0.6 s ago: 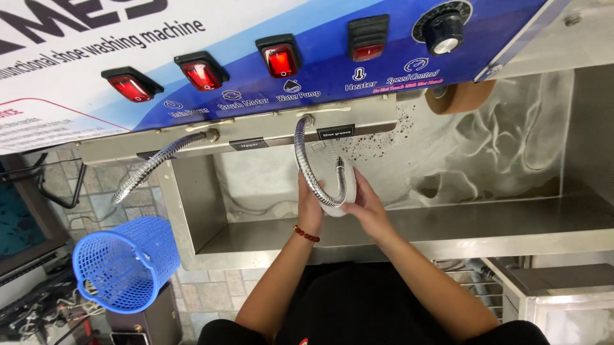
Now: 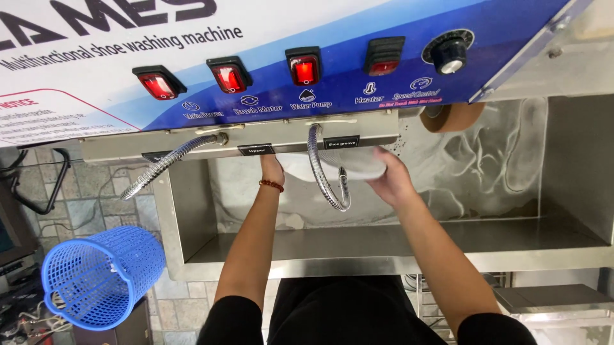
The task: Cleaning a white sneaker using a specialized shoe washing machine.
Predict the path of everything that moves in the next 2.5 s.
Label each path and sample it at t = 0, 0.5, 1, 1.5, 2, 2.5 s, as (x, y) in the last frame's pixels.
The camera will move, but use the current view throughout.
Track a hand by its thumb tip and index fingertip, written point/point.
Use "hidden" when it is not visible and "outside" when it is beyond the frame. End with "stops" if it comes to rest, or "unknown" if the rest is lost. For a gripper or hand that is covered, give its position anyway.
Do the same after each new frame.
white sneaker: (331, 165) (304, 165) (323, 162) (315, 164) (345, 163) (312, 161)
left hand: (270, 142)/(274, 135) (242, 151)/(249, 143) (245, 142)/(247, 135) (241, 140)/(242, 133) (280, 127)/(284, 118) (243, 131)/(246, 123)
right hand: (368, 161)/(355, 148) (375, 134)/(354, 124) (385, 139)/(369, 126) (371, 139)/(356, 133) (409, 144)/(388, 126) (359, 142)/(340, 148)

